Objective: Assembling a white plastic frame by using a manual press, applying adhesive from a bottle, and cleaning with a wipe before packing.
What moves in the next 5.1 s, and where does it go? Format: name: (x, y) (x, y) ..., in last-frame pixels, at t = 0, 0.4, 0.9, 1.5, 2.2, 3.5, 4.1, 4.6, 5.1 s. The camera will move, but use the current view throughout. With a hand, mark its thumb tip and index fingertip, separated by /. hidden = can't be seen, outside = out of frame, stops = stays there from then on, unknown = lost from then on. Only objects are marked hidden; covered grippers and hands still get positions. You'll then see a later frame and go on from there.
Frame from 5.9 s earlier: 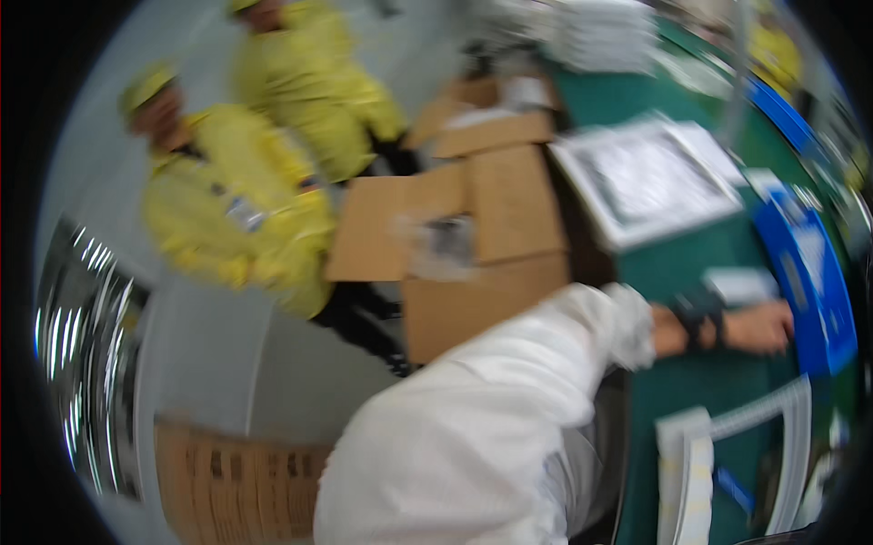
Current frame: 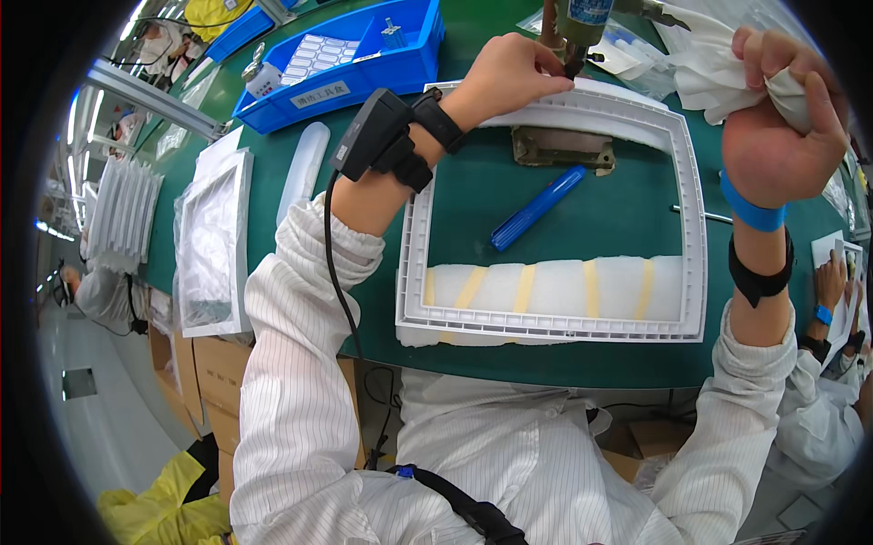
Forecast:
tissue-wrapped press lever: (723, 61) (733, 50) (739, 73) (727, 75) (693, 100) (669, 102) (673, 101) outside outside
left hand: (573, 88)/(553, 75) (580, 88)/(558, 74) (582, 89)/(568, 74) (578, 88)/(557, 72) (577, 90)/(559, 77) (573, 92)/(558, 80) (575, 94)/(559, 81) (551, 72)/(539, 67) (436, 98)/(436, 99)

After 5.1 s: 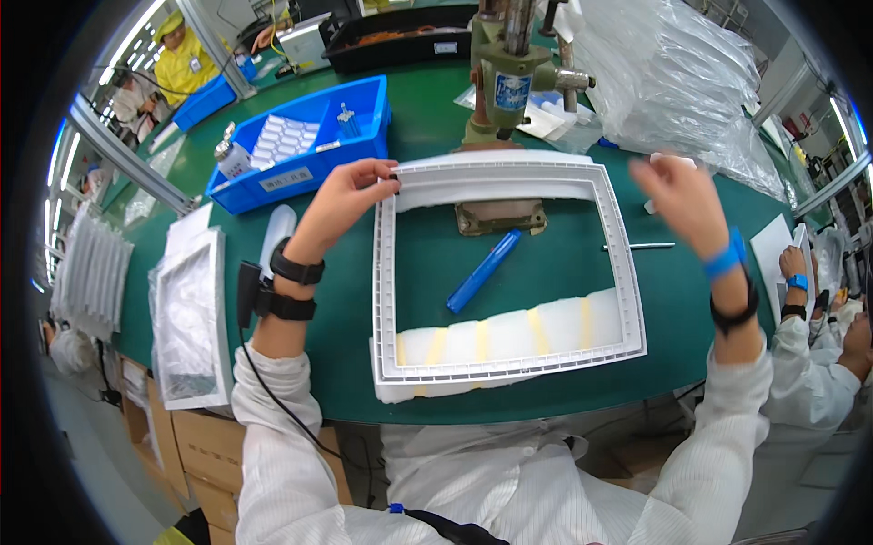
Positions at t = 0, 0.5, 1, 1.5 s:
white rectangular plastic frame: (505, 267) (510, 276) (495, 320) (507, 291)
small black piece: (394, 178) (380, 181) (325, 399) (406, 448)
left hand: (391, 183)/(390, 184) (375, 186)/(378, 188) (334, 410)/(340, 402) (404, 453)/(410, 453)
right hand: (632, 159)/(645, 165) (641, 268)/(650, 271) (577, 196)/(587, 189) (531, 173)/(537, 163)

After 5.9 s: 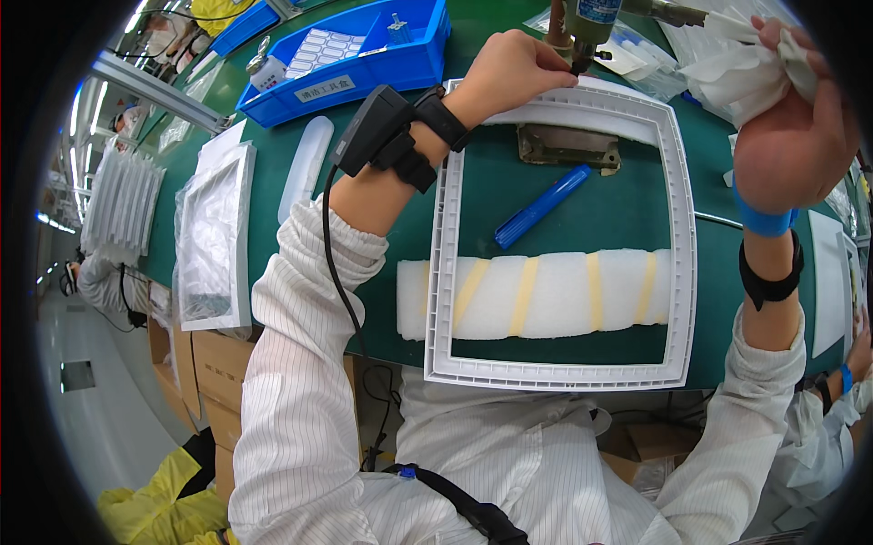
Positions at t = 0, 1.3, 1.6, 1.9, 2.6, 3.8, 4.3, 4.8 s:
tissue-wrapped press lever: (737, 52) hidden (726, 71) (730, 75) (713, 96) (701, 100) (683, 107) (675, 110)

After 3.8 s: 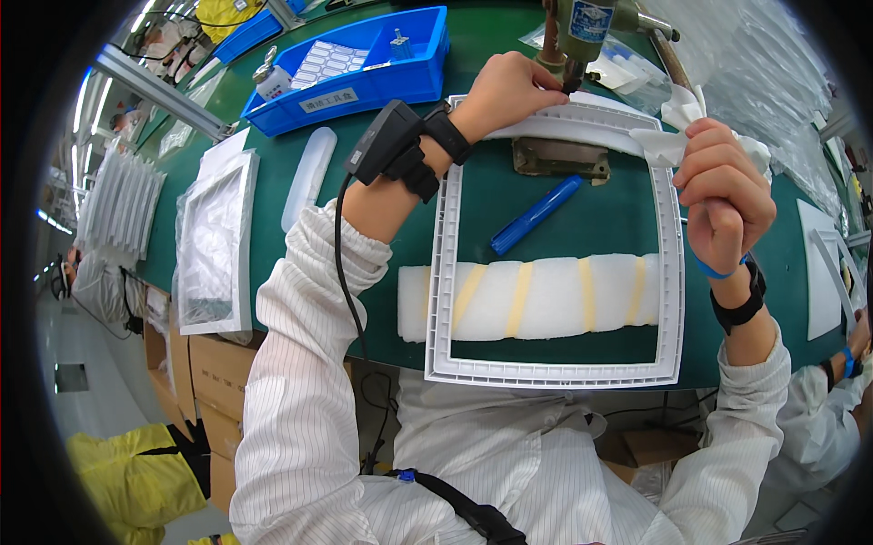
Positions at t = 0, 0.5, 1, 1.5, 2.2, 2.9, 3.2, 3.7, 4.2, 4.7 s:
white rectangular plastic frame: (558, 238) (556, 240) (558, 241) (558, 240) (553, 240) (583, 252) (555, 252) (580, 213) (556, 208) (551, 210)
tissue-wrapped press lever: (685, 112) (669, 118) (663, 122) (671, 117) outside stops
small black piece: hidden hidden hidden hidden (422, 99) (407, 198) (366, 170) (368, 172) (358, 217) (390, 269)
left hand: (565, 100)/(552, 89) (563, 102)/(551, 89) (562, 105)/(554, 92) (564, 104)/(556, 91) (424, 108)/(433, 100) (408, 203)/(411, 206) (369, 177)/(376, 177) (366, 174)/(370, 178) (354, 220)/(355, 220) (388, 275)/(386, 274)
right hand: (709, 206)/(693, 193) (679, 213)/(671, 210) (651, 213)/(652, 214) (677, 210)/(678, 211) outside (695, 236)/(706, 244) (669, 179)/(680, 180) (611, 125)/(618, 115) (604, 120)/(593, 98) (634, 112)/(618, 99)

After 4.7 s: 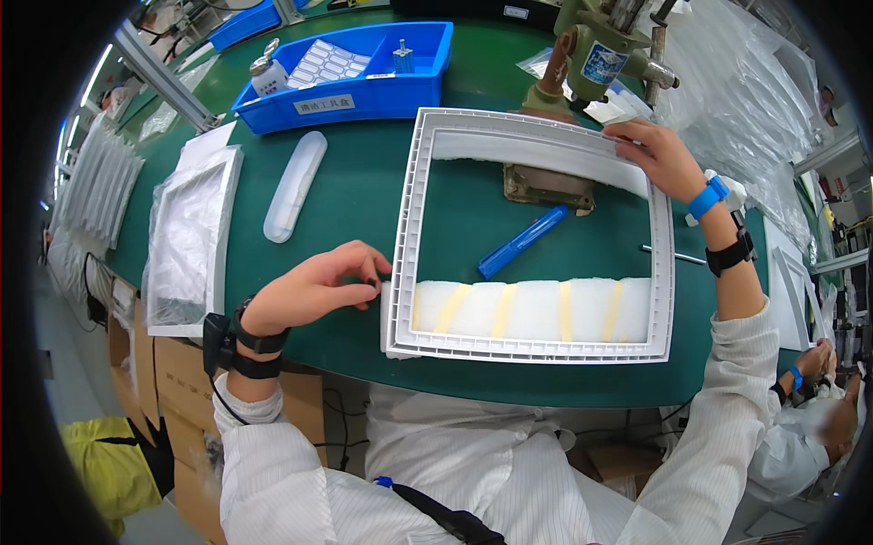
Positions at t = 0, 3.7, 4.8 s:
tissue-wrapped press lever: (664, 19) (721, 84) (704, 128)
left hand: (373, 292)/(371, 290) (562, 128)/(547, 115) (559, 130)/(545, 116)
right hand: (621, 147)/(607, 133) (818, 104)/(785, 84) (772, 166)/(751, 149)

